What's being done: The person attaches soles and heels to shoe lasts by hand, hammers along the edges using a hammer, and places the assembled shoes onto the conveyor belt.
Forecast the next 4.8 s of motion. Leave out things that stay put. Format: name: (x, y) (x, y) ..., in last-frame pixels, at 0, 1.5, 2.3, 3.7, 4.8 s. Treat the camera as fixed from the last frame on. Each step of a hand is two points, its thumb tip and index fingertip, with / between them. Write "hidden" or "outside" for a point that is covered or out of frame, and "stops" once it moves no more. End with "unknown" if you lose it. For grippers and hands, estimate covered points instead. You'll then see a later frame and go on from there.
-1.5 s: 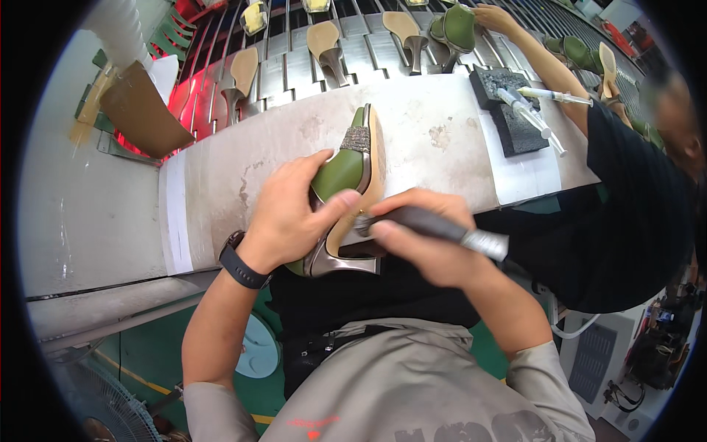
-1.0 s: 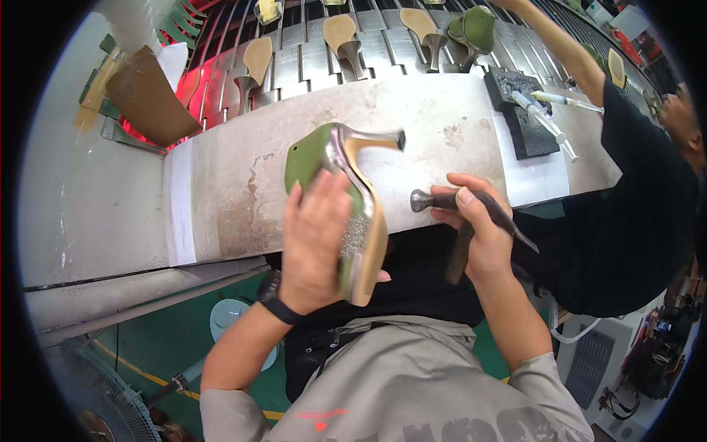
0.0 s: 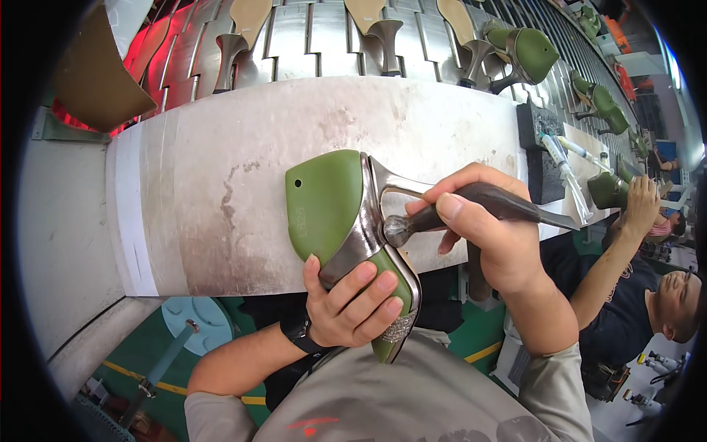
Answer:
assembled high-heel shoe on green last: (353, 238) outside stops
dark metal cobbler's hammer: (481, 210) (475, 178) stops
green shoe last with rhinestone strap: hidden hidden outside (242, 190) (265, 182)
tan sole with metallic heel: (462, 33) (462, 33) outside (356, 147) (356, 147)
left hand: (391, 304)/(397, 294) outside (285, 268)/(275, 248) (229, 282)/(204, 214) (218, 280)/(221, 193)
right hand: (441, 194)/(429, 196) outside outside (400, 142)/(382, 106) (251, 284)/(265, 292)

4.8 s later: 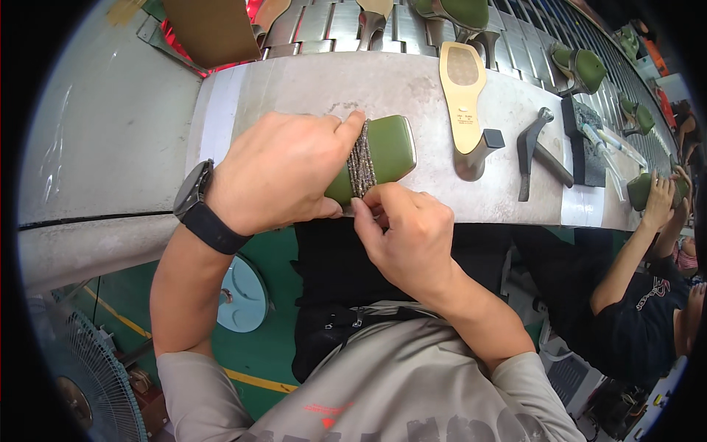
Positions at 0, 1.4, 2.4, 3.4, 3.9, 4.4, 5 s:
green shoe last with rhinestone strap: (337, 164) (295, 144) (304, 151) (320, 102) (325, 104) (348, 123) (381, 154)
tan sole with metallic heel: (465, 108) (465, 108) (465, 108) (465, 108) (468, 102) (475, 245) (423, 258)
left hand: (323, 196)/(357, 113) (339, 171)/(364, 105) (339, 159)/(364, 96) (373, 87)/(359, 60) (229, 55)/(299, 16) (298, 14)/outside (418, 403)/(437, 75)
right hand: (359, 201)/(376, 205) (367, 155)/(366, 149) (359, 145)/(360, 150) (486, 92)/(462, 103) (470, 134)/(474, 129) (474, 264)/(457, 251) (425, 298)/(394, 296)

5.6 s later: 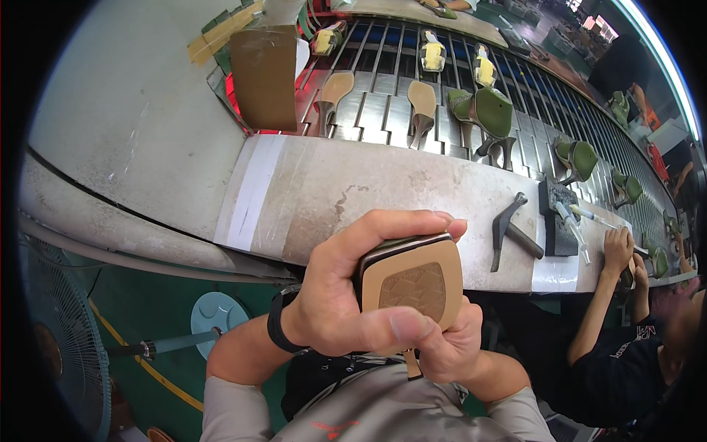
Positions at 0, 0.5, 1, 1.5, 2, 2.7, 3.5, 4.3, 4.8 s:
green shoe last with rhinestone strap: (398, 245) (396, 248) (408, 227) (413, 200) (347, 243) (316, 246) (348, 208) (345, 197) (357, 252)
tan sole with metallic heel: (412, 295) (435, 275) (457, 223) (454, 216) (350, 298) (287, 284) (380, 200) (345, 225) (375, 240)
left hand: (416, 325)/(434, 211) (439, 271)/(455, 187) (421, 128)/(460, 127) (428, 204)/(442, 129) (305, 275)/(327, 235) (298, 253)/(265, 213) (366, 84)/(378, 84) (349, 119)/(390, 110) (319, 146)/(361, 168)
right hand: (409, 317)/(391, 320) (441, 297)/(408, 293) (470, 211)/(430, 217) (461, 214)/(427, 222) (367, 321)/(387, 333) (317, 312)/(330, 315) (396, 190)/(370, 214) (354, 203)/(381, 131) (417, 295)/(427, 267)

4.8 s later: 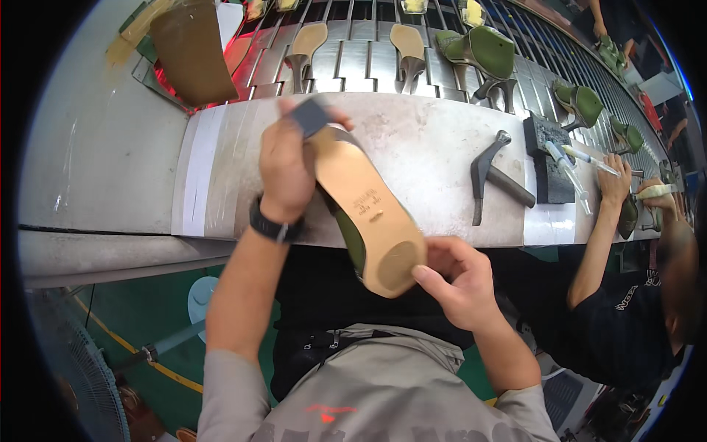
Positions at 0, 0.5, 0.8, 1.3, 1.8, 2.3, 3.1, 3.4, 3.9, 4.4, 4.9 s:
green shoe last with rhinestone strap: (348, 221) (349, 209) (344, 203) (350, 192) (363, 200) (354, 201) (354, 196) (355, 196) (359, 198) stops
tan sole with metallic heel: (367, 204) (371, 211) (363, 204) (379, 187) (396, 190) (389, 192) (388, 186) (388, 185) (390, 185) (398, 186) (394, 178)
left hand: (287, 106)/(340, 123) (307, 99)/(376, 135) (308, 104)/(374, 138) (376, 92)/(384, 109) (388, 88)/(395, 115) (378, 94)/(392, 109) (353, 79)/(384, 104) (352, 77)/(384, 103) (364, 77)/(382, 111) (378, 81)/(387, 108) (384, 86)/(387, 108)
right hand: (421, 261)/(428, 227) (373, 198)/(382, 167) (361, 192)/(371, 159) (374, 143)/(385, 118) (389, 137)/(414, 139) (377, 176)/(386, 167) (375, 174)/(375, 156) (376, 174)/(377, 161) (375, 159)/(379, 152) (388, 202)/(396, 161) (379, 187)/(391, 153)

